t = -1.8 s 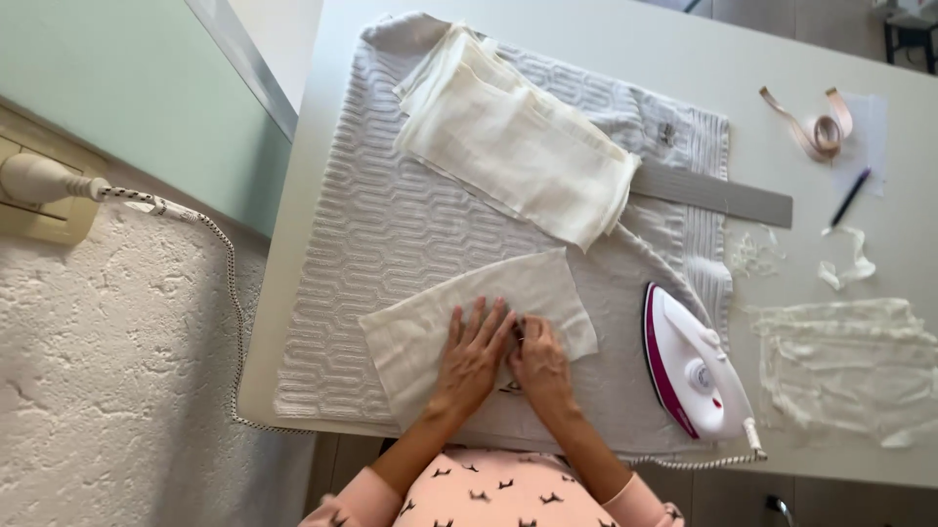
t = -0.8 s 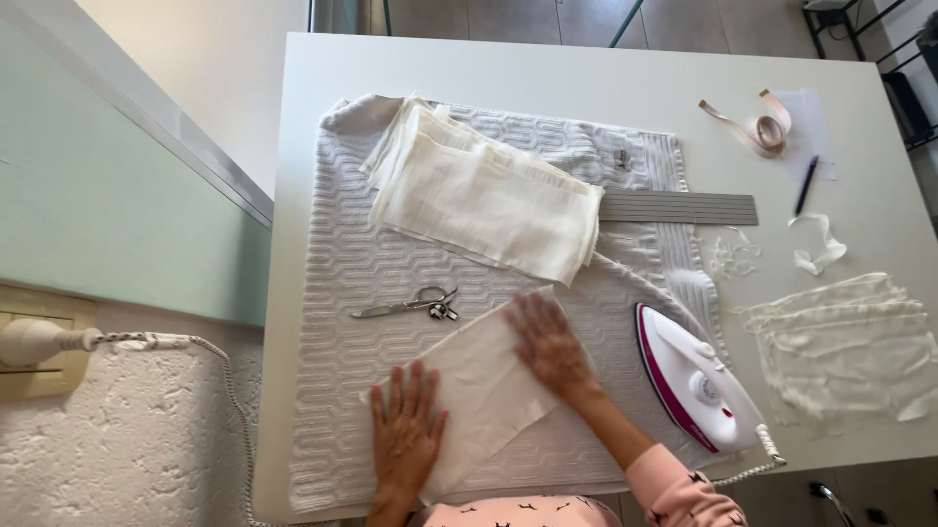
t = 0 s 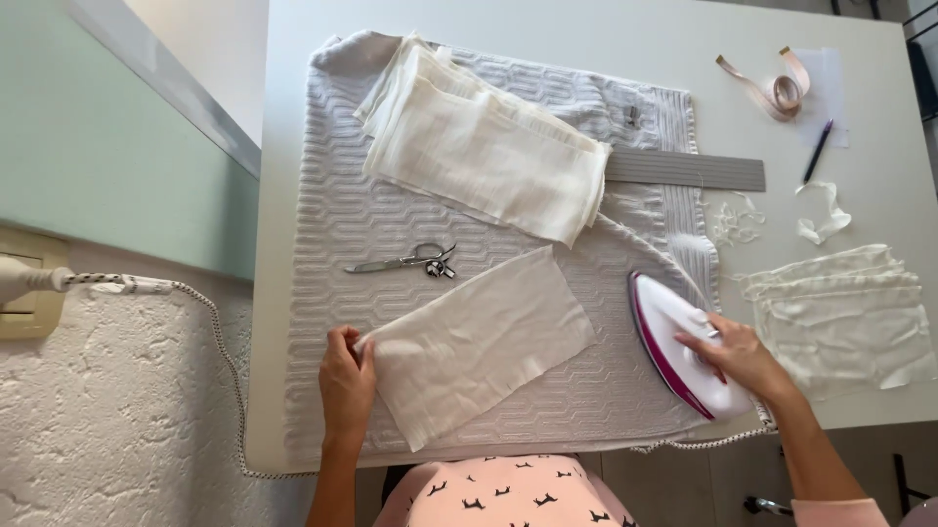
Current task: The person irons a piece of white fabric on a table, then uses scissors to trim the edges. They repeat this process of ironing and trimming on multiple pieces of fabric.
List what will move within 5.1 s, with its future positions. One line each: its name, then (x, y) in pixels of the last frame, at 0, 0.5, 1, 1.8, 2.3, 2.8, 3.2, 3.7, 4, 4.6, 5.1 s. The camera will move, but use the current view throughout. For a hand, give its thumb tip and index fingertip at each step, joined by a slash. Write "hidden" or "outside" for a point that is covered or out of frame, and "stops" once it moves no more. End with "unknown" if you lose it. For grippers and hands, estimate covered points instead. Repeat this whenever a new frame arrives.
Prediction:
white and magenta iron: (686, 347) (509, 322) (432, 372) (463, 378) (521, 319) (550, 323) (558, 315) (454, 422) (508, 367) (672, 341) (679, 341)
white fabric piece: (478, 344) (452, 359) (476, 337) (480, 331) (465, 343) (471, 338) (469, 341) (444, 363) (444, 363) (493, 354) (491, 362)
left hand: (373, 347)/(356, 337) (359, 348)/(345, 337) (305, 372)/(288, 355) (383, 365)/(364, 336) (444, 352)/(414, 316) (443, 352)/(415, 316) (437, 352)/(411, 316) (274, 407)/(218, 386) (357, 383)/(316, 355) (404, 339)/(380, 334) (398, 372)/(391, 349)
right hand: (679, 344)/(687, 330) (504, 333)/(517, 311) (420, 380)/(442, 361) (446, 382)/(470, 364) (504, 311)/(522, 309) (537, 311)/(549, 300) (546, 306)/(554, 301) (439, 455)/(451, 423) (486, 374)/(512, 363) (656, 304)/(688, 297) (545, 270)/(543, 261)

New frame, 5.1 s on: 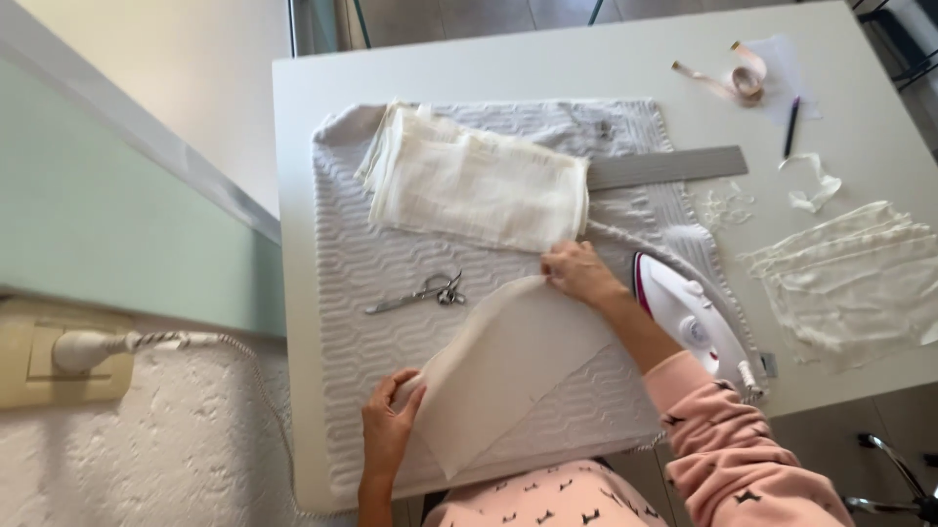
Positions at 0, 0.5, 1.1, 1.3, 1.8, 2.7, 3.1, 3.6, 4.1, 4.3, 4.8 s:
white and magenta iron: (690, 321) (690, 321) (690, 321) (690, 321) (690, 321) (690, 321) (690, 321) (690, 321) (690, 321) (690, 321) (686, 343)
white fabric piece: (506, 369) (502, 409) (536, 370) (553, 354) (579, 363) (564, 371) (548, 364) (524, 371) (551, 365) (557, 362) (530, 370)
left hand: (425, 396)/(415, 375) (392, 433)/(393, 427) (448, 338)/(431, 332) (538, 315)/(520, 306) (575, 301)/(575, 296) (571, 326)/(575, 303) (592, 387)/(569, 306) stops
right hand: (548, 282)/(545, 274) (613, 340)/(612, 332) (571, 338)/(588, 310) (593, 380)/(613, 358) (605, 395)/(617, 385) (616, 404)/(612, 398) (627, 394)/(627, 391) (597, 394)/(611, 379) (621, 396)/(616, 395) (631, 390)/(627, 391) (688, 339)/(703, 352)

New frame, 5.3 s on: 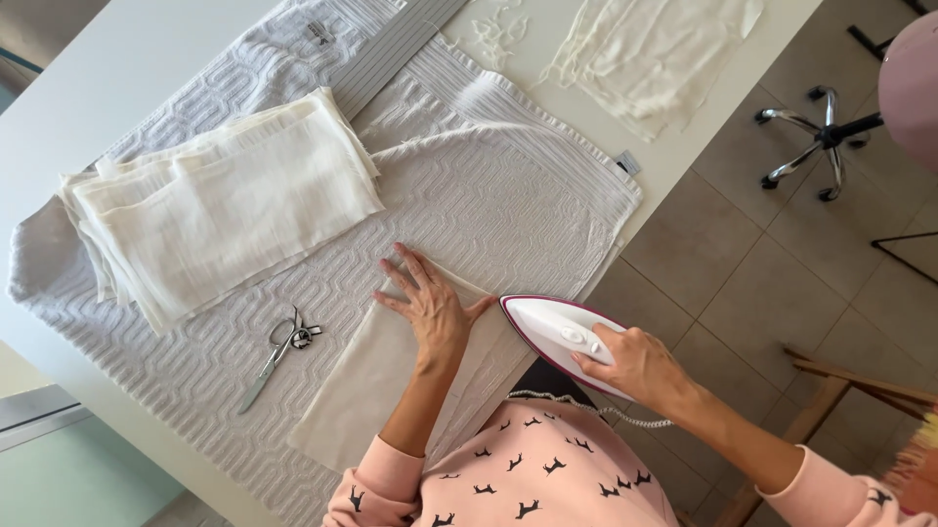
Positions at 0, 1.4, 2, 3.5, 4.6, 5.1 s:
white and magenta iron: (576, 343) (484, 294) (491, 304) (512, 321) (572, 258) (572, 258)
white fabric piece: (396, 373) (412, 383) (414, 375) (419, 379) (405, 379) (331, 280)
left hand: (495, 302)/(416, 255) (402, 283)/(384, 275) (396, 266)/(393, 264) (418, 259)/(414, 258) (323, 330)/(299, 316) (214, 237)/(171, 221)
right hand: (575, 360)/(598, 353) (468, 297)/(503, 291) (473, 308)/(510, 303) (502, 328)/(534, 322) (456, 316)/(457, 301) (336, 204)/(306, 173)

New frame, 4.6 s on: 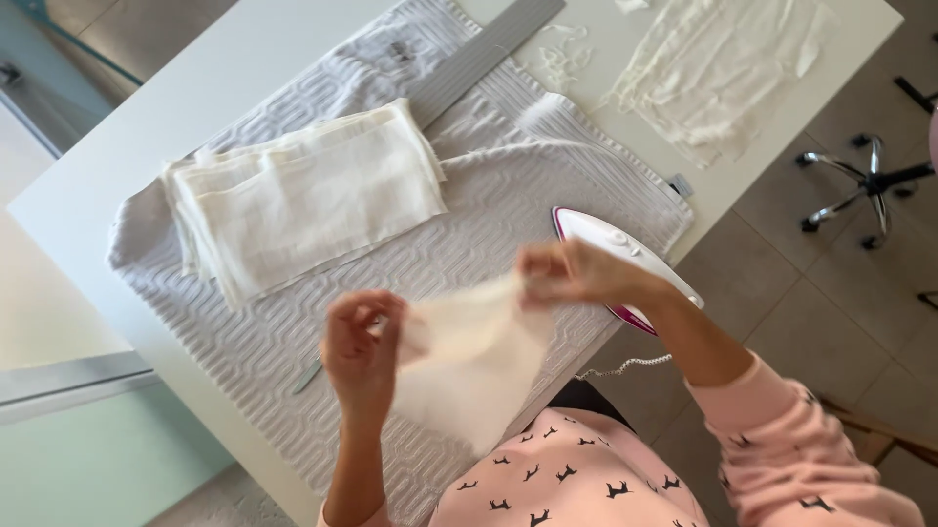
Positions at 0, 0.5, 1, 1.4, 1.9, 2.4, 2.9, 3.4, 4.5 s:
white and magenta iron: (627, 266) (627, 266) (627, 266) (627, 266) (627, 266) (627, 266) (627, 266) (627, 266) (590, 295)
white fabric piece: (469, 359) (399, 269) (393, 260) (404, 268) (414, 271) stops
left hand: (398, 305)/(379, 289) (296, 220)/(264, 201) (416, 390)/(417, 373) (428, 389)/(426, 380) (489, 372)/(486, 358) (502, 338)/(503, 333) (499, 344)/(513, 334) (498, 345)/(516, 333) (490, 351)/(488, 341)
right hand: (520, 304)/(522, 291) (407, 199)/(387, 168) (498, 330)/(482, 323) (523, 321)/(506, 320) (523, 328)/(524, 325) (521, 324)/(524, 318) (522, 325)/(528, 318) (528, 312)/(533, 307) (595, 322)/(586, 293)

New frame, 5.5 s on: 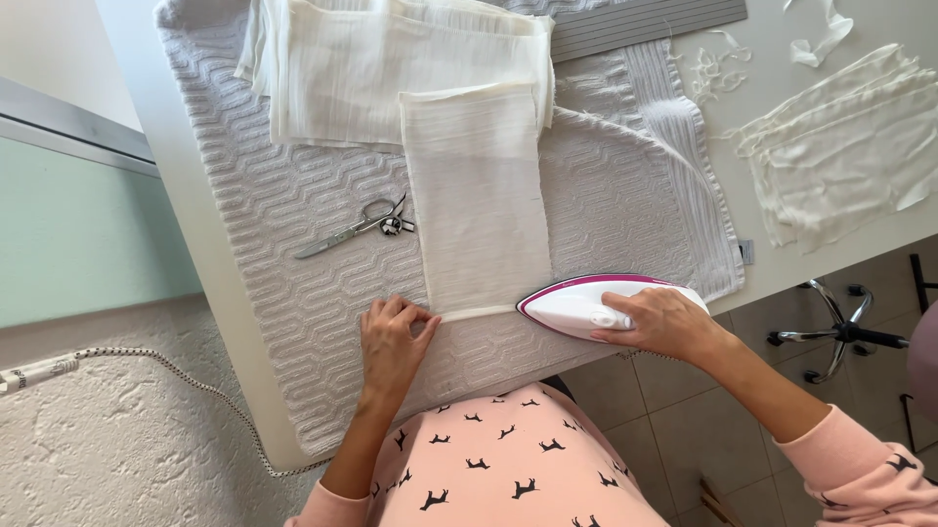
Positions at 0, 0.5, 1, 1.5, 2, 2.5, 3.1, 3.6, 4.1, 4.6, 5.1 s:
white and magenta iron: (610, 307) (571, 310) (529, 313) (513, 319) (557, 321) (605, 315) (498, 321) (512, 314) (591, 314) (574, 309) (521, 317)
white fabric piece: (478, 202) (474, 202) (473, 201) (473, 201) (475, 201) (474, 202) (453, 200) (453, 200) (478, 201) stops
left hand: (439, 319)/(429, 324) (437, 321)/(425, 327) (426, 317)/(415, 309) (401, 320)/(403, 316) (433, 328)/(434, 329) (442, 320)/(425, 328) (413, 437)/(405, 441) (306, 423)/(311, 386) (444, 329)/(430, 322) (435, 325)/(423, 327) (415, 321)/(409, 312)
right hand: (599, 334)/(612, 313) (563, 340)/(569, 310) (515, 346)/(523, 316) (499, 352)/(510, 325) (539, 346)/(558, 322) (594, 334)/(610, 316) (478, 353)/(507, 330) (490, 353)/(506, 317) (578, 335)/(592, 310) (562, 338)/(575, 314) (503, 349)/(518, 327)

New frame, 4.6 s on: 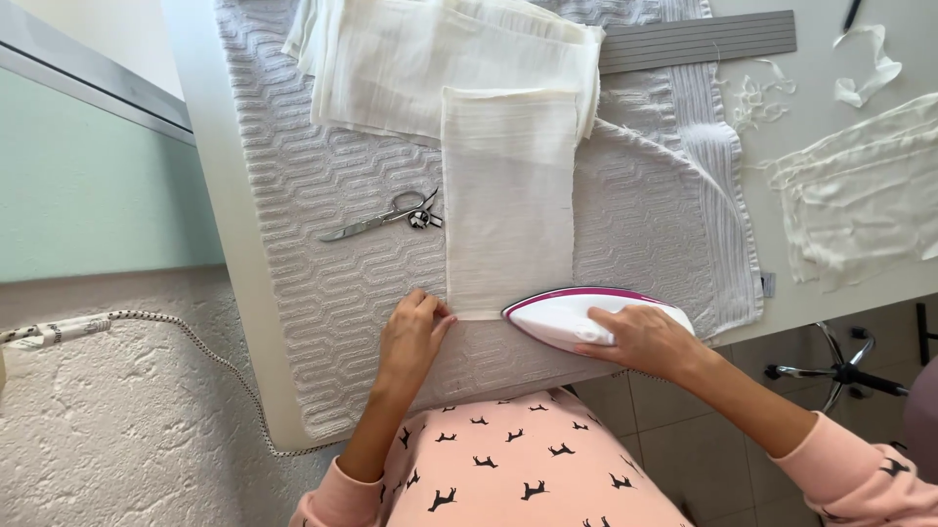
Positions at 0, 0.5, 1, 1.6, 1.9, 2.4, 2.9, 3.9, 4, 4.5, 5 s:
white and magenta iron: (594, 322) (540, 324) (533, 330) (658, 317) (681, 296) stops
white fabric piece: (509, 203) (509, 202) (509, 202) (506, 205) (510, 202) (515, 217) (479, 106) (743, 83) stops
white fabric piece: (865, 198) (865, 198) (865, 198) (865, 198) (865, 198) (865, 198) (865, 198) (900, 209) (900, 207) outside outside
left hand: (453, 323)/(442, 323) (433, 316)/(429, 307) (410, 303)/(408, 299) (458, 319)/(433, 318) (473, 319)/(444, 313) (471, 321)/(453, 314) (304, 92)/(269, 57) (728, 120)/(766, 45) (764, 162)/(802, 97) outside outside
right hand: (581, 350)/(595, 328) (521, 354)/(537, 334) (512, 355)/(528, 325) (654, 322)/(671, 309) (675, 231)/(697, 181) (442, 100)/(443, 94) (581, 54)/(585, 50) (813, 193)/(819, 190) (821, 189)/(826, 189) outside outside

